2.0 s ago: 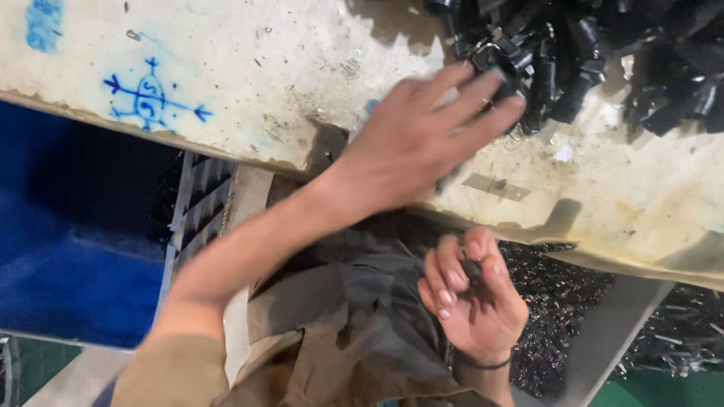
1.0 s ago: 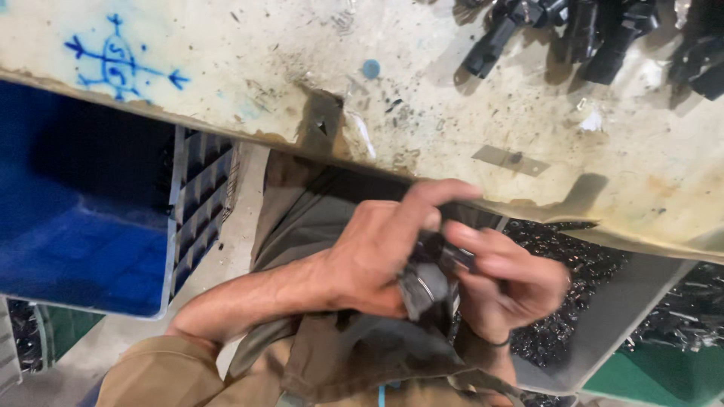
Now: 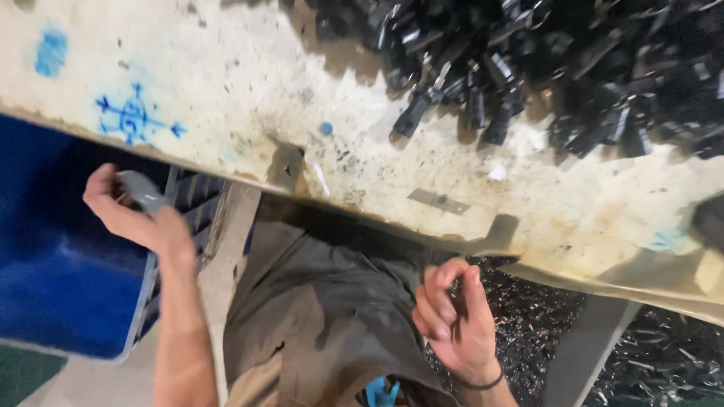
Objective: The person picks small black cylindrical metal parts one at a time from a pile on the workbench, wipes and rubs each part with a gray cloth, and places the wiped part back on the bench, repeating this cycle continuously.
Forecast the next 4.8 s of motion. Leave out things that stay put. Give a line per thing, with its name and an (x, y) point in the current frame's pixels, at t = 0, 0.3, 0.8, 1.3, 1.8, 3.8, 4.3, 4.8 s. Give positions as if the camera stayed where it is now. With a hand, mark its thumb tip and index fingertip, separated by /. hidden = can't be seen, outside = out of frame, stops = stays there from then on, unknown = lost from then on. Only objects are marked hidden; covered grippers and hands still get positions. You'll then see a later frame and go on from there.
black lock housing with keys: (412, 115) (410, 117) (353, 207) (368, 292) hidden hidden hidden hidden
small round black switch insert: (457, 288) (462, 309) (428, 299) (386, 290) hidden hidden hidden hidden
left hand: (148, 162)/(123, 160) (386, 152)/(431, 138) (399, 238)/(396, 202) (386, 327)/(415, 249) (365, 327)/(403, 242) (334, 170)/(362, 138) unknown
right hand: (473, 270)/(441, 275) (489, 302)/(439, 296) (443, 319)/(448, 306) (391, 302)/(398, 294) (375, 298)/(380, 287) (443, 272)/(429, 249) (451, 276)/(439, 251) (446, 280)/(434, 258)

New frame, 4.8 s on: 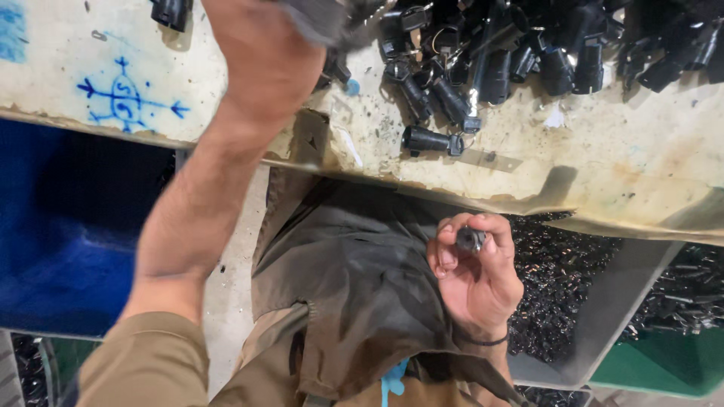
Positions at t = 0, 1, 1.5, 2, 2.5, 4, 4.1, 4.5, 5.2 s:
black lock housing with keys: (430, 140) (430, 140) (430, 140) (430, 140) (451, 103) hidden (434, 53) (417, 262) (158, 170)
small round black switch insert: hidden hidden hidden hidden (534, 273) (472, 260) (470, 260) (429, 255) hidden
left hand: (377, 35)/(362, 2) (403, 292)/(443, 202) (193, 170)/(99, 143) (341, 200)/(331, 152) (384, 144)/(412, 121) (441, 77)/(446, 28) (452, 95)/(445, 37) (426, 295)/(448, 204) (201, 150)/(154, 132)
right hand: (496, 245)/(480, 223) (412, 268)/(418, 250) (575, 247)/(601, 241) (528, 208)/(557, 217) (560, 258)/(567, 239) (484, 263)/(478, 251) (488, 266)/(480, 250) (437, 267)/(448, 260) (443, 237)/(438, 204)

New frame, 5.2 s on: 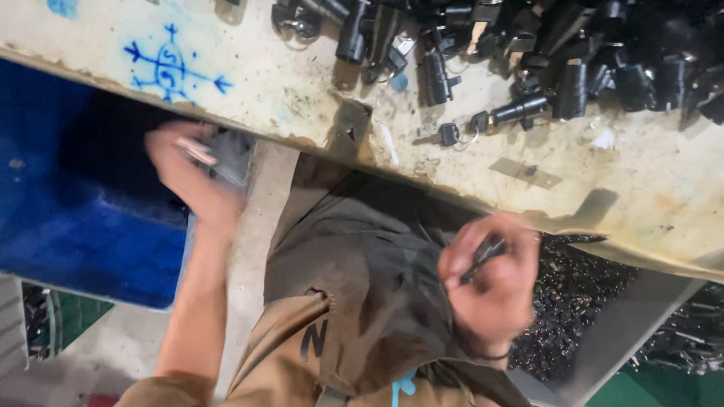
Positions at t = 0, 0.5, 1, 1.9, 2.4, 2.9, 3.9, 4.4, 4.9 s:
black lock housing with keys: hidden hidden (328, 42) (426, 269) (145, 136) hidden hidden hidden hidden
small round black switch insert: hidden hidden hidden hidden (470, 246) (506, 255) hidden hidden hidden
small round black switch insert: hidden hidden hidden hidden hidden hidden (519, 268) (498, 254) (522, 245)
left hand: (246, 131)/(205, 108) (302, 64)/outside (337, 48)/(327, 15) (406, 293)/(479, 208) (165, 115)/(123, 103) outside (244, 127)/(186, 95) unknown
right hand: (483, 254)/(482, 218) (506, 258)/(489, 232) (512, 271)/(505, 255) (436, 272)/(441, 256) (496, 247)/(476, 219) (521, 271)/(518, 264) (511, 240)/(544, 206) (527, 264)/(511, 230) (543, 268)/(536, 251)

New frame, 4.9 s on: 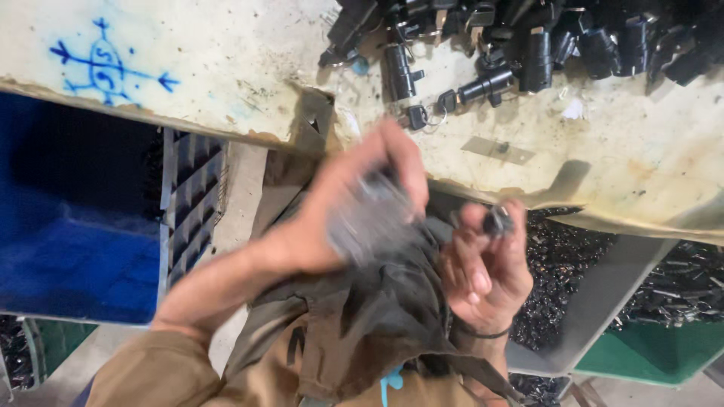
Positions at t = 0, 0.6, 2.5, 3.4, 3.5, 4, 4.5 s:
black lock housing with keys: (382, 181) (221, 63) hidden hidden hidden hidden hidden
black lock housing with keys: (485, 85) (485, 85) (485, 85) (465, 58) (436, 121) (436, 258) (428, 276)
small round black switch insert: hidden hidden hidden (620, 287) (601, 309) (491, 267) (443, 271)
left hand: (426, 218)/(419, 176) (197, 56)/(242, 74) (222, 137)/(197, 102) (479, 119)/(488, 68) (475, 162)/(471, 128) (452, 282)/(454, 234) (413, 317)/(490, 218)
right hand: (519, 242)/(511, 226) (519, 208)/(524, 170) (555, 161)/(570, 149) (640, 295)/(631, 284) (624, 292)/(601, 295) (522, 284)/(516, 262) (433, 279)/(449, 265)

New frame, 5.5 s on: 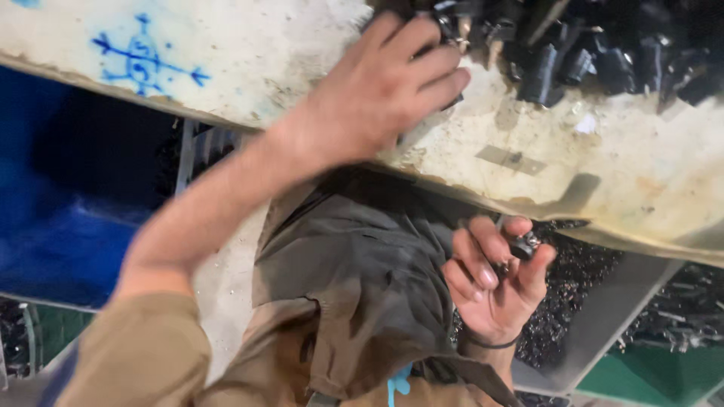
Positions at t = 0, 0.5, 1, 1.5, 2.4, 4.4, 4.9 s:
black lock housing with keys: (441, 77) (453, 251) (445, 281) hidden hidden hidden hidden
small round black switch insert: (524, 244) (504, 272) (456, 277) hidden hidden hidden hidden
small round black switch insert: hidden hidden hidden hidden hidden (504, 259) (439, 262)
left hand: (408, 95)/(456, 70) (459, 292)/(469, 227) (444, 316)/(498, 214) (365, 261)/(396, 169) unknown
right hand: (547, 252)/(519, 232) (510, 291)/(527, 278) (464, 302)/(482, 286) (431, 242)/(428, 224) (543, 270)/(532, 256) (531, 269)/(515, 247) (441, 280)/(457, 261)

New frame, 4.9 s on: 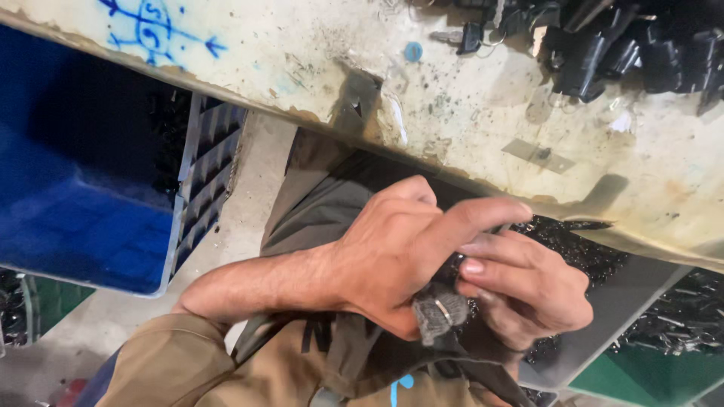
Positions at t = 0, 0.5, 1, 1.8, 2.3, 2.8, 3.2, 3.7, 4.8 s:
black lock housing with keys: hidden hidden hidden (459, 241) (468, 264) (263, 175) (150, 126) hidden hidden
small round black switch insert: hidden hidden (517, 227) (518, 275) (482, 258) hidden hidden hidden hidden
small round black switch insert: hidden hidden hidden hidden hidden hidden (523, 221) (536, 258) (472, 291)
left hand: (447, 305)/(489, 200) (306, 145)/(264, 74) (229, 34)/outside (477, 284)/(498, 197) (457, 295)/(529, 179) (360, 209)/(409, 142) (146, 89)/(112, 69) unknown
right hand: (460, 279)/(479, 260) (512, 222)/(530, 196) (540, 243)/(523, 195) (529, 282)/(554, 274) (494, 253)/(508, 254) (466, 232)/(461, 215) (555, 226)/(526, 206) (563, 265)/(554, 238) (461, 286)/(495, 283)

